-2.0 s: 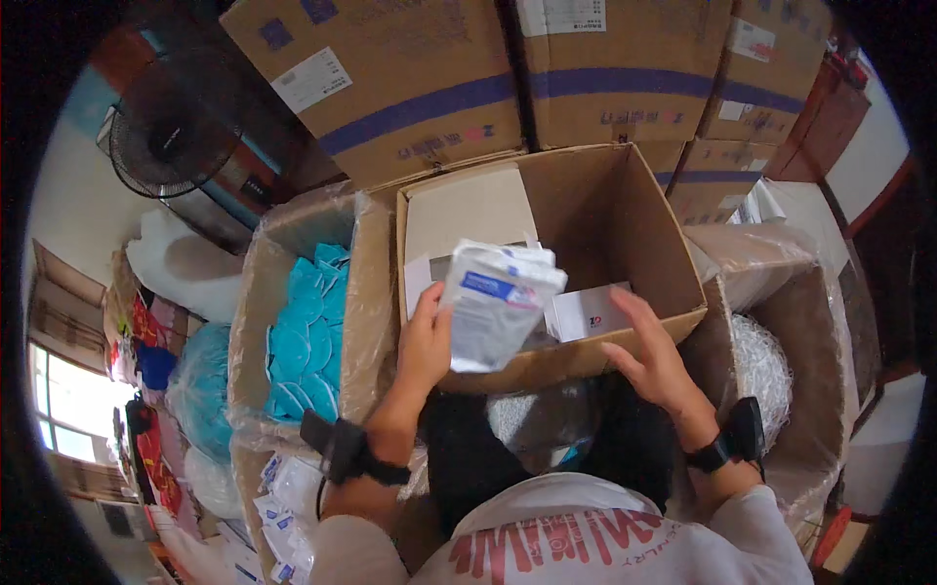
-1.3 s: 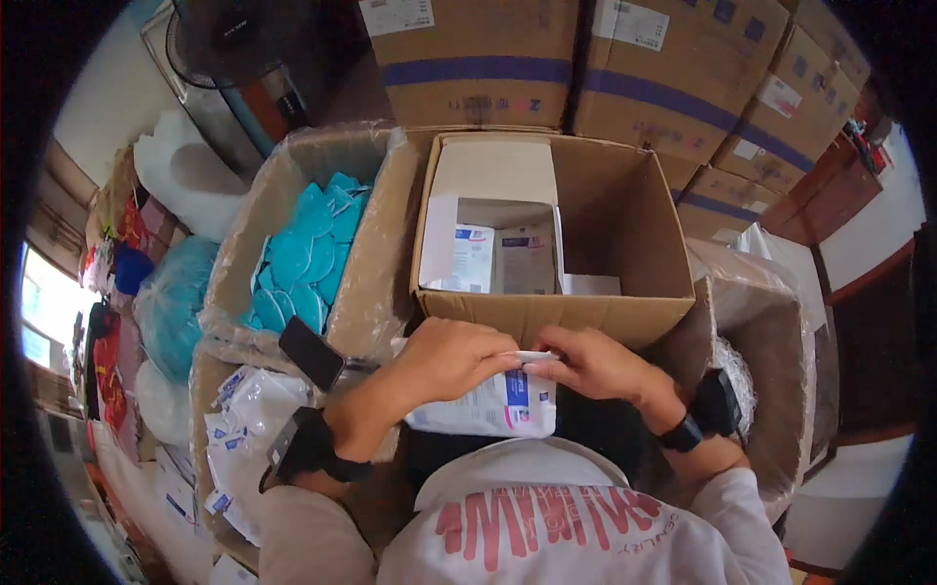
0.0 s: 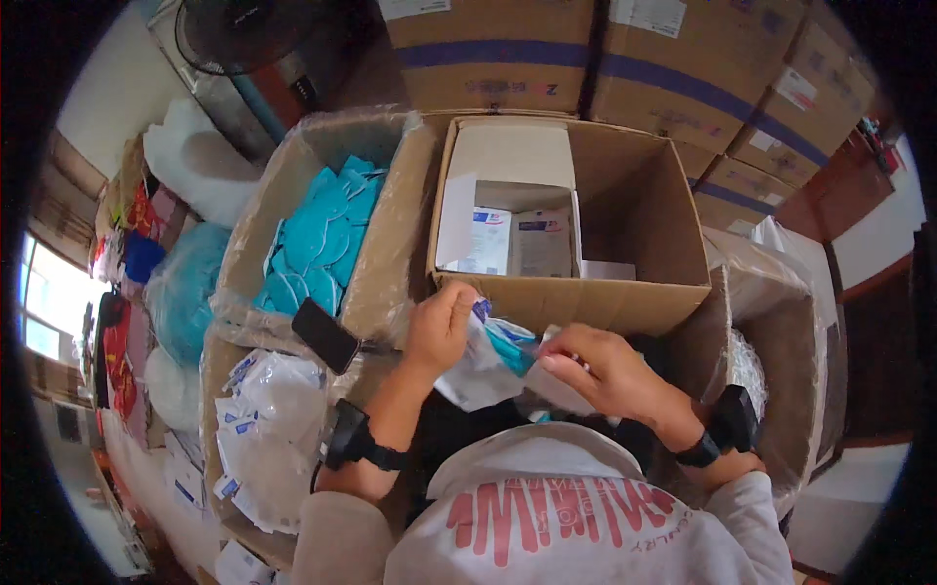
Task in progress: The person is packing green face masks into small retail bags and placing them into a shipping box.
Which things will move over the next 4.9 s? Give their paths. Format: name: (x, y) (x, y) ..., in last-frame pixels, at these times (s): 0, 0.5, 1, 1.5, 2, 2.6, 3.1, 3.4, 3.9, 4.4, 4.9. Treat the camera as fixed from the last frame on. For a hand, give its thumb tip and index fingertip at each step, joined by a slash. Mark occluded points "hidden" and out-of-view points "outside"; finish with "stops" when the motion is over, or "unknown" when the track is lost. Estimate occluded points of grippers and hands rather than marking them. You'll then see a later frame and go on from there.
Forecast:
white plastic mask pouches: (488, 369) (507, 364) (521, 353) (495, 385) (484, 394) (289, 418) hidden hidden hidden hidden hidden
teal folded face mask: (509, 348) (515, 322) (674, 302) (588, 412) (618, 367) (683, 328) (624, 354) (617, 386) (601, 372) (532, 317) (545, 381)
teal folded face mask: hidden hidden hidden hidden (535, 304) (619, 247) (587, 270) (577, 320) (578, 325) (527, 311) (534, 379)
white elastic mask straps: hidden (596, 289) (663, 208) hidden hidden (635, 335) (580, 365) (531, 388) (589, 412) hidden hidden
left hand: (466, 291)/(470, 294) (457, 304)/(461, 304) (463, 310)/(468, 313) (486, 337)/(488, 335) (451, 335)/(454, 332) (316, 434)/(312, 430) (301, 373)/(305, 380) (589, 320)/(592, 294) (581, 333)/(579, 310) (494, 293)/(499, 282) (607, 322)/(597, 301)
right hand: (542, 386)/(543, 363) (553, 334)/(554, 327) (664, 246)/(642, 242) (535, 370)/(528, 351) (603, 294)/(580, 293) (675, 248)/(655, 250) (636, 273)/(623, 271) (621, 312)/(614, 296) (593, 308)/(605, 267) (560, 332)/(538, 318) (569, 358)/(562, 353)

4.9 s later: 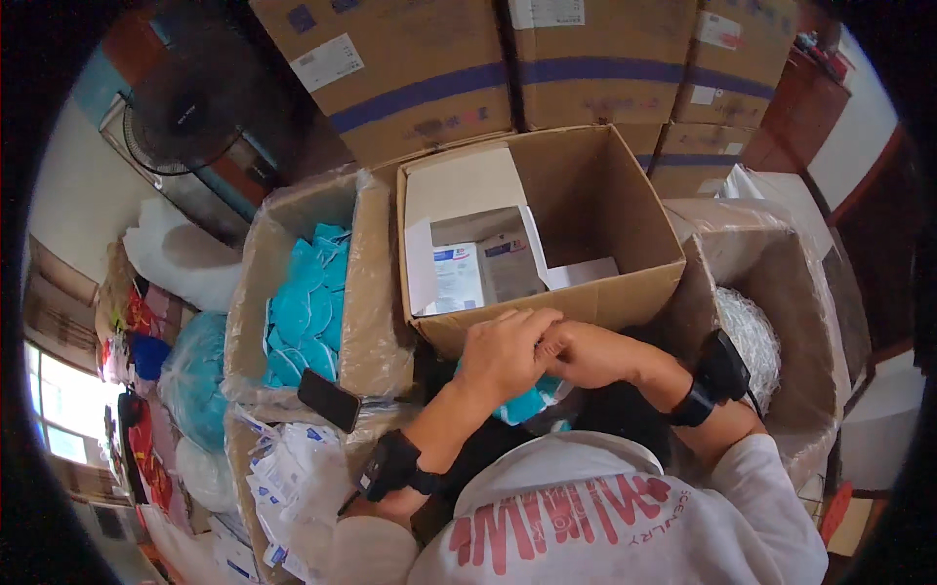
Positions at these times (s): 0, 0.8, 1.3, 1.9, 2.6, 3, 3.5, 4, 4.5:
teal folded face mask: (523, 401) (427, 320) (424, 294) (388, 283) (374, 367) (475, 414) (466, 386) (457, 356) (448, 325)
teal folded face mask: (512, 401) (421, 324) (418, 298) (382, 287) (368, 371) (468, 418) (454, 389) (439, 359) (425, 327)
white elastic mask straps: hidden (495, 347) (447, 343) (469, 301) (457, 329) (484, 368) (484, 377) (483, 387) (482, 398)
left hand: (564, 334)/(555, 314) (398, 252)/(412, 267) (387, 220)/(399, 227) (324, 209)/(361, 225) (405, 310)/(400, 295) (504, 368)/(518, 354) (549, 457)/(552, 455) (544, 462)/(546, 459) (392, 238)/(423, 248)
right hand: (543, 373)/(536, 370) (541, 342)/(541, 358) (465, 322)/(453, 278) (506, 290)/(510, 317) (533, 296)/(537, 313) (514, 387)/(514, 379) (623, 492)/(597, 486) (652, 479)/(636, 477) (581, 231)/(565, 264)

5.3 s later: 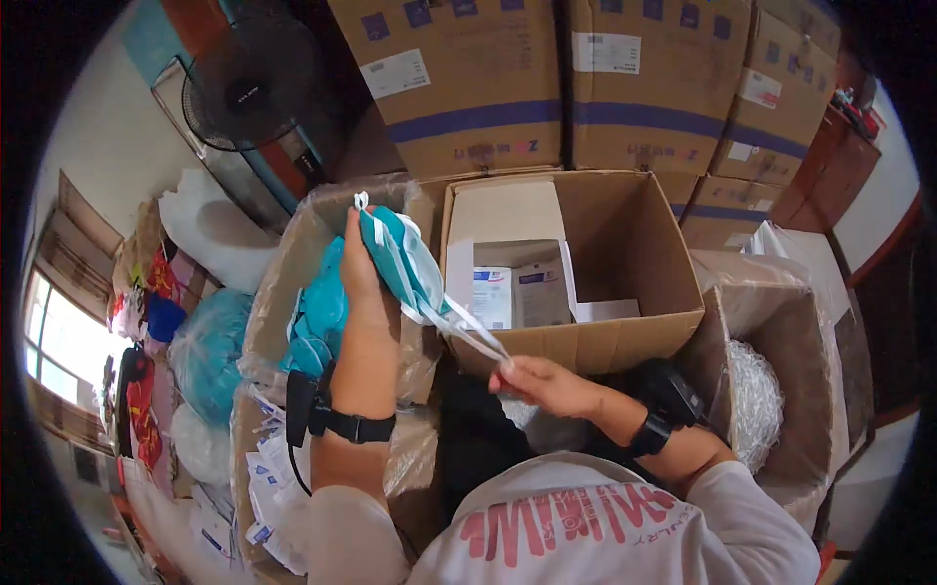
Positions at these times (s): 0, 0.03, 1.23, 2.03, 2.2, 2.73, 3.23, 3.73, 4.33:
teal folded face mask: (410, 263) (412, 262) (464, 368) (510, 409) (493, 412) (503, 458) (460, 405) (480, 393) (513, 333)
teal folded face mask: (392, 266) (395, 265) (456, 371) (504, 412) (487, 415) (470, 411) (454, 407) (475, 395) hidden
white elastic mask straps: (466, 328) (469, 324) (513, 347) (496, 366) (515, 368) (541, 429) (515, 372) (489, 440) (510, 415)
left hand: (354, 208)/(377, 208) (353, 208)/(377, 208) (503, 317)/(498, 283) (515, 371)/(520, 367) (529, 389)/(520, 383) (544, 461)/(524, 449) (496, 370)/(488, 350) (527, 352)/(506, 338) (510, 287)/(511, 319)
right hand: (508, 367)/(496, 385) (511, 361)/(496, 374) (542, 332)/(546, 341) (523, 397)/(524, 392) (536, 403)/(541, 400) (597, 465)/(608, 460) (605, 380)/(597, 392) (571, 342)/(554, 330) (483, 356)/(494, 364)

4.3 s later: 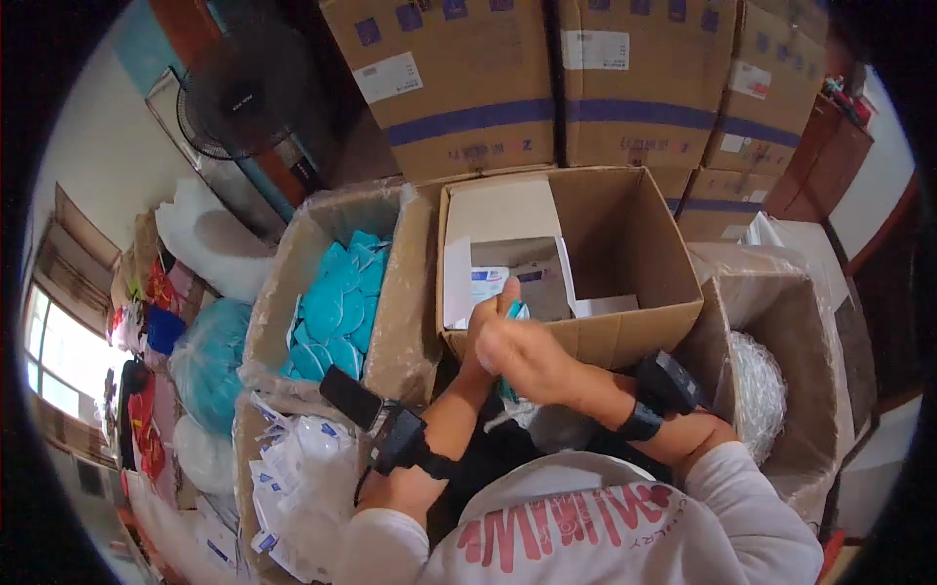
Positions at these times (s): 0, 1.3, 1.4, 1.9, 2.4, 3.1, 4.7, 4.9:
teal folded face mask: (512, 329) (496, 279) (494, 275) (482, 284) (485, 322) (468, 298) (334, 298) (319, 313)
teal folded face mask: hidden (490, 279) (485, 278) (467, 287) (478, 326) (458, 303) (330, 301) (317, 317)
white elastic mask straps: (512, 409) (516, 366) (534, 349) (524, 364) (539, 341) (635, 338) hidden hidden
left hand: (508, 283)/(510, 315) (469, 236)/(487, 251) (428, 216)/(448, 244) (405, 245)/(447, 251) (450, 271)/(468, 296) (412, 259)/(439, 267) (287, 283)/(300, 292) (283, 282)/(278, 291)
right hand: (484, 350)/(495, 358) (487, 318)/(493, 352) (488, 344)/(492, 366) (505, 316)/(508, 313) (555, 336)/(545, 330) (635, 299)/(620, 304) (798, 302)/(800, 292) (837, 331)/(837, 321)

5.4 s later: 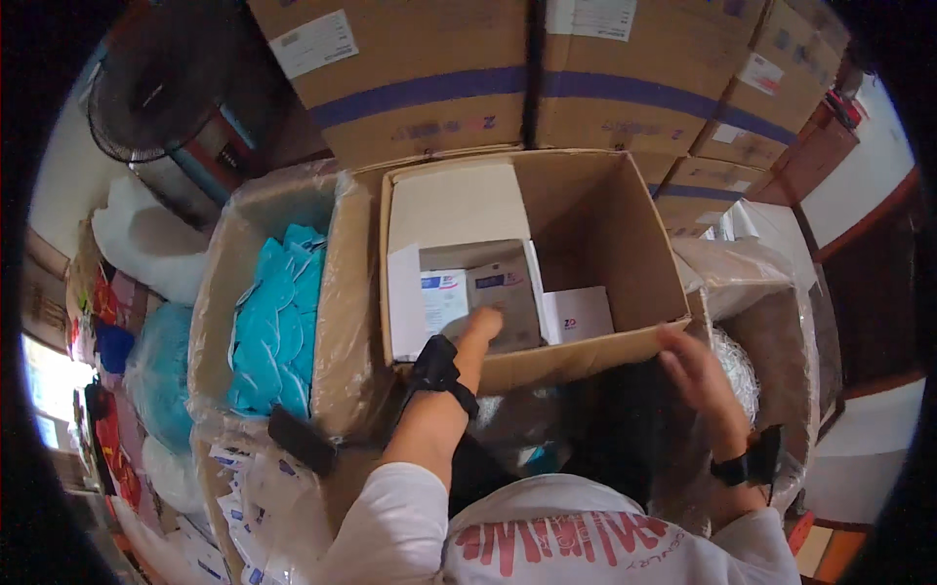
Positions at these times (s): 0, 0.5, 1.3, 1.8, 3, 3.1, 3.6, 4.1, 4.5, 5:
white plastic mask pouches: (502, 300) (502, 300) (484, 293) (522, 377) (490, 500) (481, 485) (493, 473) (478, 471) (478, 452) (489, 479)
teal folded face mask: hidden hidden hidden hidden hidden (477, 422) (454, 402) (499, 429) (494, 400) (633, 470)
left hand: (497, 313)/(494, 319) (479, 317)/(473, 326) (463, 286)/(454, 282) (476, 362)/(478, 334) (497, 424)/(498, 428) (464, 390)/(467, 392) (400, 340)/(406, 337) (424, 379)/(428, 369) (400, 381)/(406, 367) (376, 432)/(387, 413)
right hand: (671, 354)/(669, 332) (652, 383)/(646, 370) (636, 393)/(631, 381) (575, 349)/(557, 331) (528, 496)/(545, 480) (527, 509)/(547, 492) (566, 502)/(576, 473) (515, 429)/(518, 414) (530, 397)/(547, 372) (615, 388)/(606, 381)

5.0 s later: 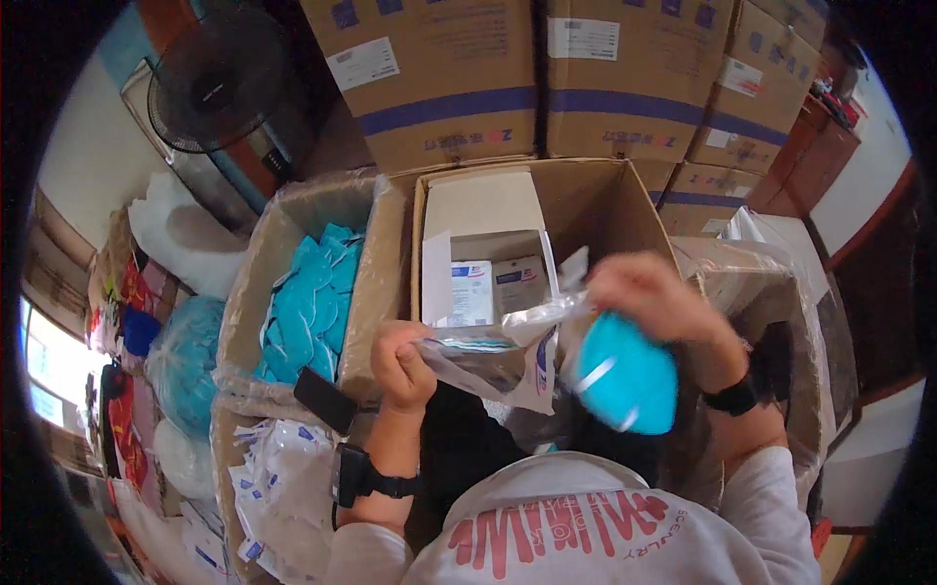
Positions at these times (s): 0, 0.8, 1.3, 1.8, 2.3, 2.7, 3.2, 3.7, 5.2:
white plastic mask pouches: (498, 363) (436, 374) (245, 386) (254, 444) hidden hidden hidden hidden hidden
teal folded face mask: (627, 374) (534, 392) (697, 343) (599, 354) (602, 359) (588, 373) (581, 359) (567, 347) (549, 359)
teal folded face mask: (476, 344) (465, 323) (681, 254) (560, 248) (499, 309) (519, 346) (526, 308) (550, 333) (535, 361)
left hand: (406, 340)/(416, 331) (404, 325)/(407, 322) (204, 418)/(208, 411) (289, 376)/(296, 362) (472, 299)/(478, 281) (520, 323)/(520, 296) (507, 323)/(509, 301) (571, 379)/(563, 333) (533, 357)/(530, 334)
right hand: (599, 291)/(595, 295) (516, 324)/(523, 326) (709, 275)/(697, 277) (597, 273)/(592, 278) (622, 287)/(611, 276) (558, 333)/(555, 299) (589, 299)/(588, 282) (578, 303)/(571, 306) (579, 332)/(588, 326)

